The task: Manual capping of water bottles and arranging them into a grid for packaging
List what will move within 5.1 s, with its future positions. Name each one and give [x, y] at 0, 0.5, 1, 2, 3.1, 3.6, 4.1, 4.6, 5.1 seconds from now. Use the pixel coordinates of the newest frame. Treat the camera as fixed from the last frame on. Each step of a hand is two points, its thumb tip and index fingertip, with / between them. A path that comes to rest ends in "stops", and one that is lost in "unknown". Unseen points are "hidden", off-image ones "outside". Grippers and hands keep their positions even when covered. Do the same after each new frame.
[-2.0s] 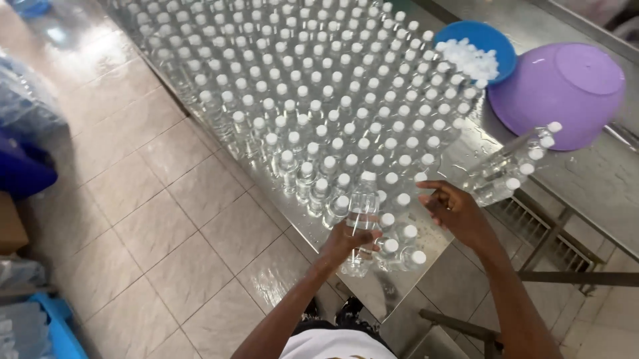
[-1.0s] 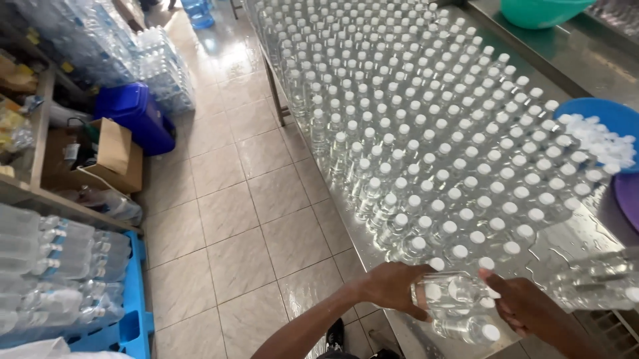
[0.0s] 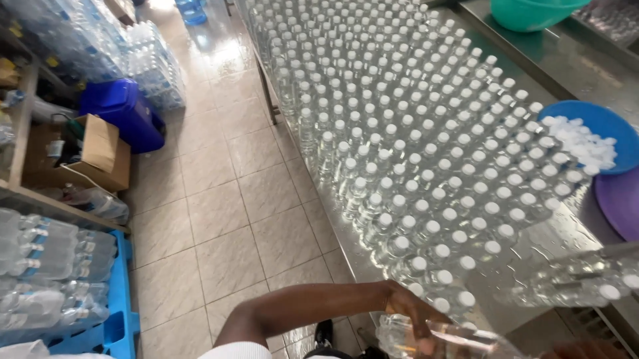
clear water bottle: [449, 342] outside [538, 349] [555, 298] stops
clear water bottle: hidden [411, 293] [411, 293] [417, 299] [405, 238] [415, 232] [425, 271] [402, 241] [417, 276]
white bottle cap: hidden [419, 289] [419, 289] [422, 287] [413, 191] [433, 192] [464, 255] [413, 213] [441, 266]
left hand: [422, 340]/[456, 337] outside outside/[571, 330] [448, 316]/[451, 300] [421, 241]/[417, 235] [432, 249]/[423, 228] [421, 306]/[431, 263] [415, 280]/[413, 239] [411, 308]/[414, 258]
right hand: [530, 356]/[538, 328] outside outside [479, 332]/[484, 313] [513, 313]/[508, 295] [509, 323]/[501, 310] [478, 265]/[464, 240] [450, 260]/[445, 218] [451, 282]/[456, 246]

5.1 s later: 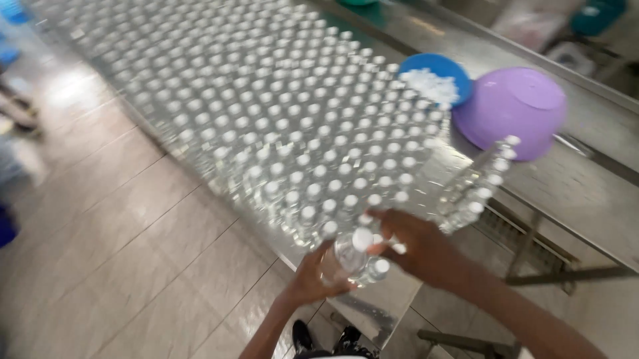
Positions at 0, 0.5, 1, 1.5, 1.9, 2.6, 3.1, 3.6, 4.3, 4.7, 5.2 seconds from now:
clear water bottle: [345, 258] [446, 320] [508, 320] [405, 306] [385, 309] [286, 231] stops
white bottle cap: [362, 238] [485, 303] [592, 298] [463, 264] [501, 79] hidden hidden hidden hidden hidden hidden
clear water bottle: [388, 256] [388, 256] [388, 256] [388, 256] [388, 256] [388, 256] [388, 255] [430, 275] [429, 312] [399, 323] [406, 329]
left hand: [352, 290]/[338, 242] [437, 351]/[446, 316] [491, 332]/[523, 343] [424, 322]/[398, 287] [398, 318]/[384, 291] [301, 237]/[274, 225] [296, 252]/[260, 238] [445, 318]/[411, 266] [433, 346]/[417, 290] [397, 358]/[392, 305] [398, 357]/[413, 325]
right hand: [371, 253]/[365, 218] [502, 319]/[483, 310] [602, 305]/[592, 306] [472, 260]/[466, 259] [512, 140]/[517, 128] [418, 278]/[416, 271] [383, 273]/[394, 239] [427, 288]/[426, 258] [452, 289]/[448, 279] [432, 304]/[424, 284] [444, 309]/[440, 292]

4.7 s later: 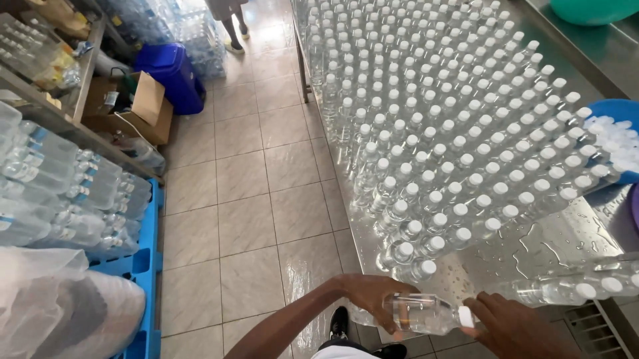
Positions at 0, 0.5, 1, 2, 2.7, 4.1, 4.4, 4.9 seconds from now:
clear water bottle: [417, 313] [419, 317] [459, 342] [521, 294] [517, 290] stops
clear water bottle: [416, 271] [416, 271] [416, 271] [416, 271] [417, 275] [410, 218] [404, 252] [386, 219]
left hand: [396, 331]/[421, 300] [398, 328]/[429, 323] outside/[477, 338] [417, 322]/[416, 314] [383, 289]/[390, 287] [420, 237]/[423, 215] [395, 275]/[415, 249] [397, 212]/[402, 221]
right hand: [463, 332]/[467, 311] [472, 337]/[479, 324] [531, 346]/outside [543, 290]/[553, 290] [415, 268]/[428, 265] [461, 259]/[462, 248] [452, 246]/[448, 228] [449, 270]/[456, 249]

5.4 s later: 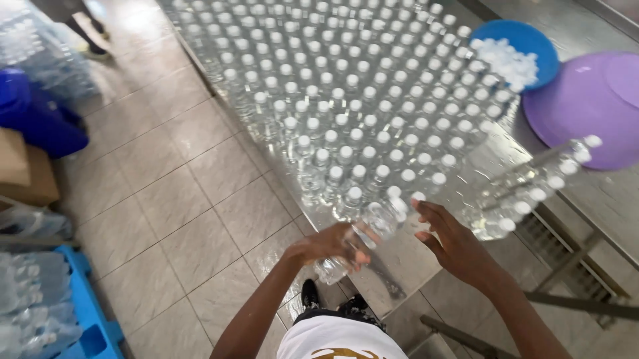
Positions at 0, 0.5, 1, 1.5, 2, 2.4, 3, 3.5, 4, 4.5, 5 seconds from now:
clear water bottle: [361, 239] [365, 266] [384, 272] [380, 274] [404, 289] [427, 291] [452, 249] [460, 240] stops
clear water bottle: [365, 237] [365, 237] [365, 237] [365, 237] [365, 237] [365, 237] [365, 237] [364, 241] [342, 244] [359, 227] [376, 218]
left hand: [360, 260]/[369, 230] [352, 288]/[374, 258] [367, 299]/[382, 267] [376, 304]/[388, 259] [407, 310]/[419, 283] [420, 289]/[451, 282] [416, 280]/[413, 260] [381, 254]/[351, 227] [357, 253]/[342, 237] [369, 227]/[370, 220] [389, 226]/[383, 211]
right hand: [416, 235]/[409, 209] [416, 251]/[421, 250] [439, 278]/[434, 254] [427, 276]/[432, 264] [462, 274]/[473, 298] [457, 296]/[472, 320] [471, 246]/[477, 242] [478, 238]/[485, 230] [530, 311]/[498, 283] [426, 297]/[433, 286] [432, 290]/[437, 276]

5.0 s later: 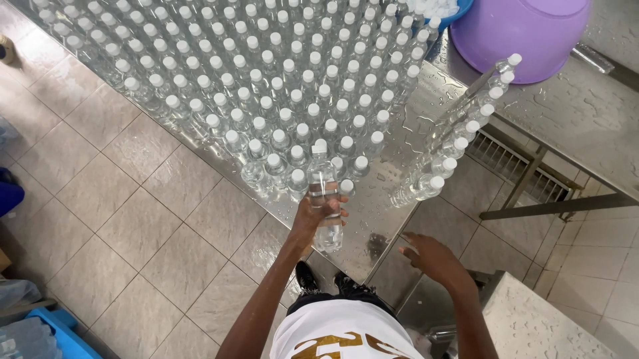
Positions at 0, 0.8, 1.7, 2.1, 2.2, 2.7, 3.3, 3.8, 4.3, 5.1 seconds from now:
clear water bottle: [324, 197] [312, 204] [322, 244] [320, 260] [323, 254] [321, 281] [370, 245] [400, 222] [408, 205] [404, 201]
clear water bottle: [344, 191] [344, 191] [344, 191] [344, 191] [344, 191] [344, 191] [344, 191] [344, 191] [344, 191] [352, 227]
left hand: [338, 202]/[333, 187] [327, 199]/[327, 191] [327, 269]/[324, 219] [318, 280]/[337, 241] [324, 277]/[335, 228] [319, 291]/[345, 287] [377, 254]/[381, 230] [394, 246]/[390, 213] [334, 251]/[328, 232] [370, 249]/[355, 208]
right hand: [398, 248]/[402, 232] [380, 199]/[368, 178] [362, 206]/[389, 224] [376, 236]/[382, 228] [374, 225]/[389, 236] [388, 274]/[388, 240] [407, 228]/[410, 240] [410, 221]/[414, 214] [420, 207]/[429, 189] [361, 211]/[360, 187]

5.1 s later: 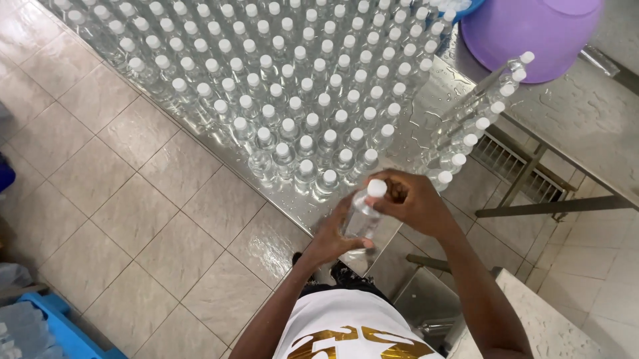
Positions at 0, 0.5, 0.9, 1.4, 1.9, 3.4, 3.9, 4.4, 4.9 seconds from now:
clear water bottle: [361, 219] [352, 191] [352, 190] [348, 216] [353, 235] [384, 239] [405, 219] [394, 219] [393, 220]
clear water bottle: [324, 185] [324, 185] [324, 185] [324, 185] [324, 185] [324, 185] [324, 185] [330, 193] [327, 208]
left hand: [379, 241]/[364, 201] [358, 185]/[363, 185] [361, 180]/[365, 182] [357, 242]/[358, 209] [349, 263]/[352, 228] [383, 251]/[394, 227] [343, 212]/[317, 201] [342, 196]/[319, 188] [327, 209]/[331, 199]
right hand: [372, 203]/[371, 179] [421, 202]/[413, 192] [407, 198]/[398, 189] [385, 193]/[374, 177] [386, 232]/[385, 216] [420, 236]/[417, 240] [408, 215]/[417, 215] [407, 217]/[416, 212] [428, 221]/[437, 210]

